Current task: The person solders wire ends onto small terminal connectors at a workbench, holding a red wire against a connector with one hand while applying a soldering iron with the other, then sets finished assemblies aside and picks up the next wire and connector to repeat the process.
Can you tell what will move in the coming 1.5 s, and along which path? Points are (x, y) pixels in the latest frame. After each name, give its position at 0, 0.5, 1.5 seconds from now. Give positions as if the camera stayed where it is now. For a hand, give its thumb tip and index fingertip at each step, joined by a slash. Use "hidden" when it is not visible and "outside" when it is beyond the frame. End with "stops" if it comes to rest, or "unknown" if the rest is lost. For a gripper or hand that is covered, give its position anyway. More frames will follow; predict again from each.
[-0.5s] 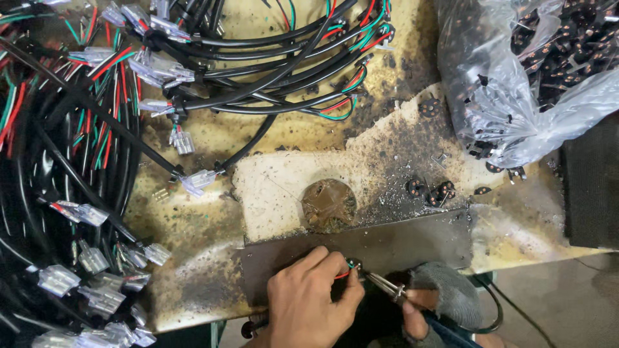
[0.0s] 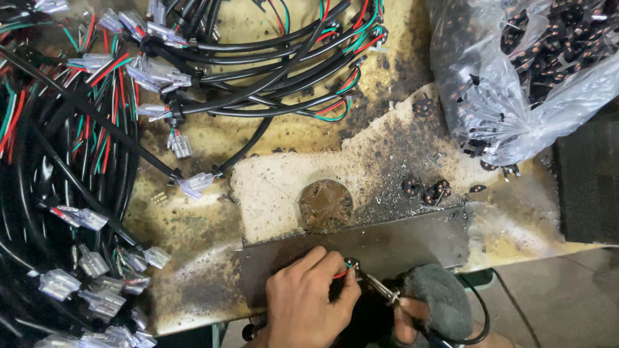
blue-handled soldering iron: (418, 319) (424, 309) (454, 235)
right hand: (396, 304)/(401, 312) (401, 288)/(402, 282) (468, 196)/(453, 196)

